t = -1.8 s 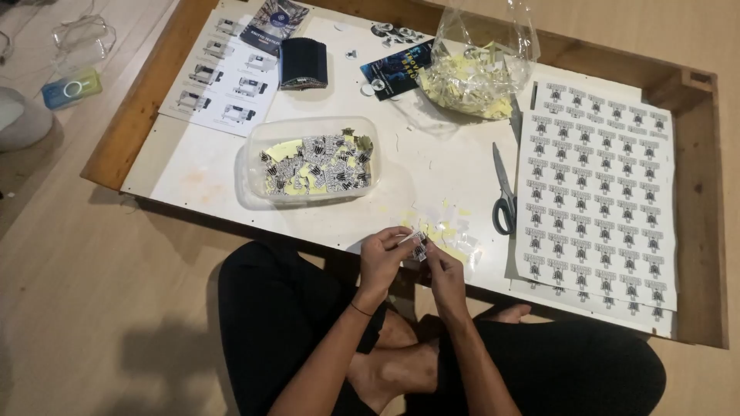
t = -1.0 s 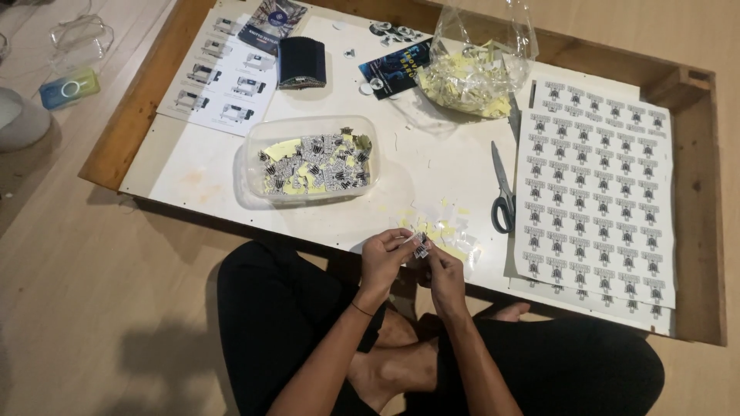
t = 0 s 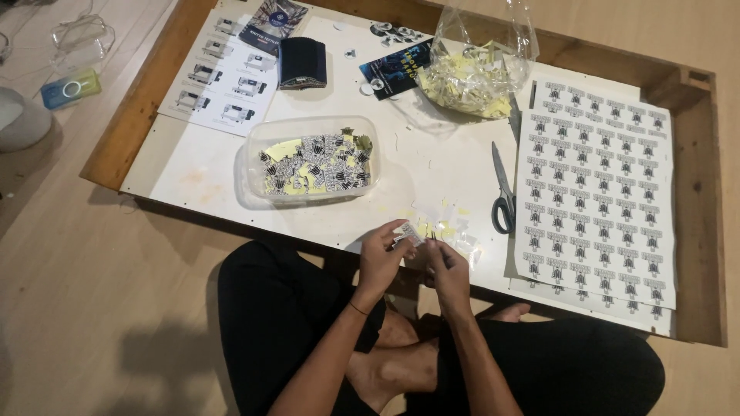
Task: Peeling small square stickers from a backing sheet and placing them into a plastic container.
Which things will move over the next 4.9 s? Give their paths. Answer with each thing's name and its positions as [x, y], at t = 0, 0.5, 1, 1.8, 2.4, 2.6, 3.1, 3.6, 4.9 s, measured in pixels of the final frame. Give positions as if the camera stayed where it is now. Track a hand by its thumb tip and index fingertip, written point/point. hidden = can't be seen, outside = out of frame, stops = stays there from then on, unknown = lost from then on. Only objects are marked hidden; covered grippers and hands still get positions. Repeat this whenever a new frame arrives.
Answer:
small black thread snips: [431, 243] [422, 247] [422, 247] [435, 250] [423, 247] [423, 247] [423, 247] [435, 250] [421, 255]
left hand: [412, 240]/[406, 222] [411, 236]/[403, 228] [411, 236]/[405, 231] [420, 247]/[420, 236] [418, 237]/[413, 232] [418, 236]/[413, 232] [417, 238]/[413, 234] [420, 243]/[417, 238] [412, 236]/[405, 232]
right hand: [429, 244]/[423, 242] [428, 245]/[416, 260] [427, 243]/[421, 267] [421, 250]/[421, 247] [430, 242]/[423, 268] [430, 240]/[424, 270] [430, 241]/[423, 270] [420, 247]/[422, 246] [424, 244]/[419, 270]

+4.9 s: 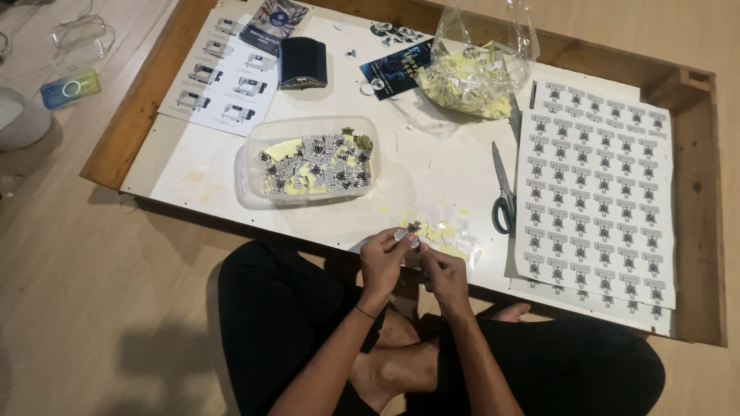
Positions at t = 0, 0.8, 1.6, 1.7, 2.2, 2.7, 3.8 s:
right hand: [424, 244]/[420, 270] [425, 245]/[413, 249] [421, 246]/[408, 254] [421, 246]/[408, 254] [422, 246]/[408, 259] [419, 245]/[412, 264] [421, 250]/[413, 246]

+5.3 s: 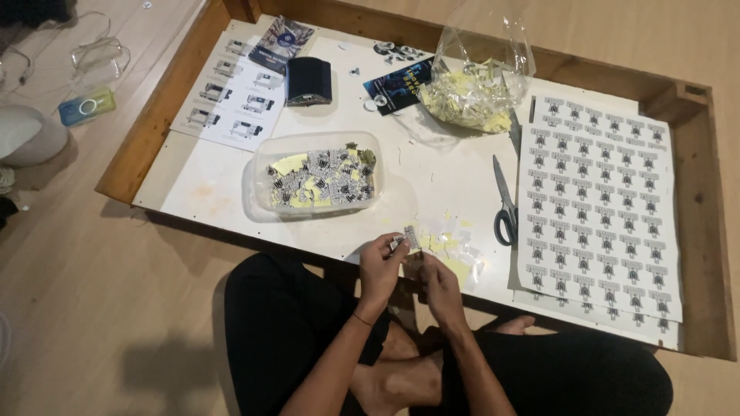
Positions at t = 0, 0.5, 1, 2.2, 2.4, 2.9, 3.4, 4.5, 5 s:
black-and-white printed sticker: [407, 239] [406, 239] [405, 239] [407, 243] [408, 241] [423, 248] [427, 247] [427, 246] [432, 243]
small black thread snips: [421, 259] [416, 260] [416, 262] [413, 261] [414, 261] [444, 258] stops
left hand: [406, 241]/[402, 236] [406, 242]/[404, 237] [406, 243]/[403, 238] [406, 244]/[406, 238] [404, 244]/[403, 238] [425, 257]/[421, 246] [426, 261]/[423, 254] [418, 253]/[419, 250] [410, 251]/[417, 241]
right hand: [428, 259]/[414, 252] [420, 256]/[407, 271] [419, 255]/[407, 273] [421, 260]/[408, 261] [418, 259]/[406, 260] [429, 256]/[429, 255] [434, 252]/[432, 257] [426, 256]/[424, 261] [430, 256]/[427, 261]

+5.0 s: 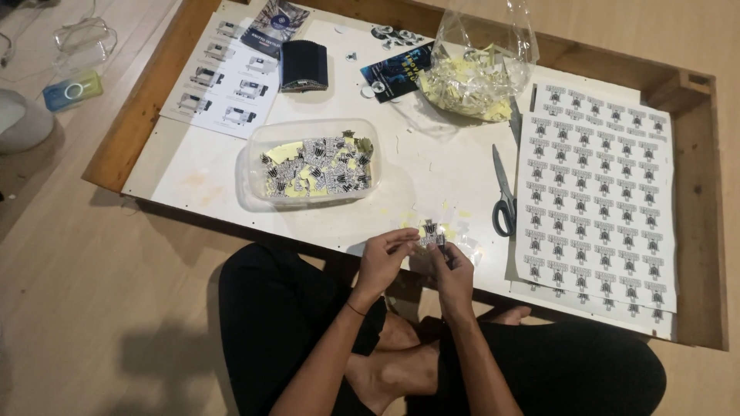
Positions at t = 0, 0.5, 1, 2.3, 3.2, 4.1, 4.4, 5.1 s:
black-and-white printed sticker: [431, 233] [416, 228] [422, 240] [409, 233] stops
small black thread snips: [444, 250] [425, 249] [450, 249] [423, 246] [420, 240] [419, 239] [419, 239] [417, 245]
left hand: [409, 241]/[416, 232] [405, 237]/[407, 227] [415, 249]/[425, 235] [416, 239]/[412, 227] [416, 238]/[412, 226] [416, 237]/[412, 226] [415, 237]/[411, 226] [411, 232]/[402, 215]
right hand: [429, 247]/[426, 252] [434, 245]/[415, 244] [436, 242]/[432, 244] [430, 251]/[420, 239] [426, 249]/[418, 236] stops

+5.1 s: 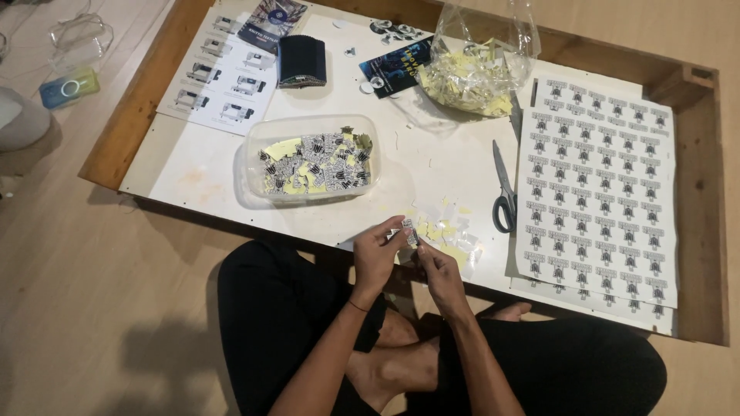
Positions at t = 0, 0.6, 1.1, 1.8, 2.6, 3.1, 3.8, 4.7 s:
black-and-white printed sticker: [407, 232] [408, 235] [408, 236] [410, 237] [411, 238] [406, 239] [417, 247] [411, 231]
small black thread snips: [417, 245] [418, 246] [419, 247] [420, 247] [422, 247] [451, 247] [457, 246] [415, 252]
left hand: [411, 232]/[403, 215] [411, 234]/[403, 218] [412, 235]/[404, 219] [415, 238]/[407, 222] [414, 240]/[407, 225] [413, 238]/[407, 220] [418, 240]/[413, 226] [409, 234]/[402, 228]
right hand: [419, 251]/[413, 237] [420, 249]/[414, 236] [421, 249]/[414, 236] [421, 251]/[415, 237] [423, 250]/[415, 237] [435, 244]/[431, 258] [428, 246]/[431, 249] [422, 247]/[405, 247]

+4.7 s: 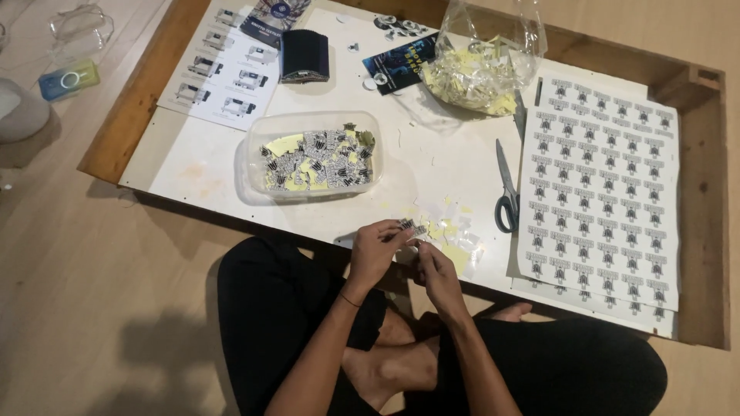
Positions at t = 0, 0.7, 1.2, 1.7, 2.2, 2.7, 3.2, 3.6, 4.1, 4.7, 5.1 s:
right hand: [423, 245]/[406, 244] [419, 250]/[406, 246] [418, 249]/[406, 249] [417, 248]/[405, 251] [422, 252]/[414, 245] [420, 254]/[409, 250] [419, 254]/[407, 260] [418, 254]/[406, 252] [421, 250]/[409, 249] [420, 248]/[407, 248] [419, 250]/[412, 242]

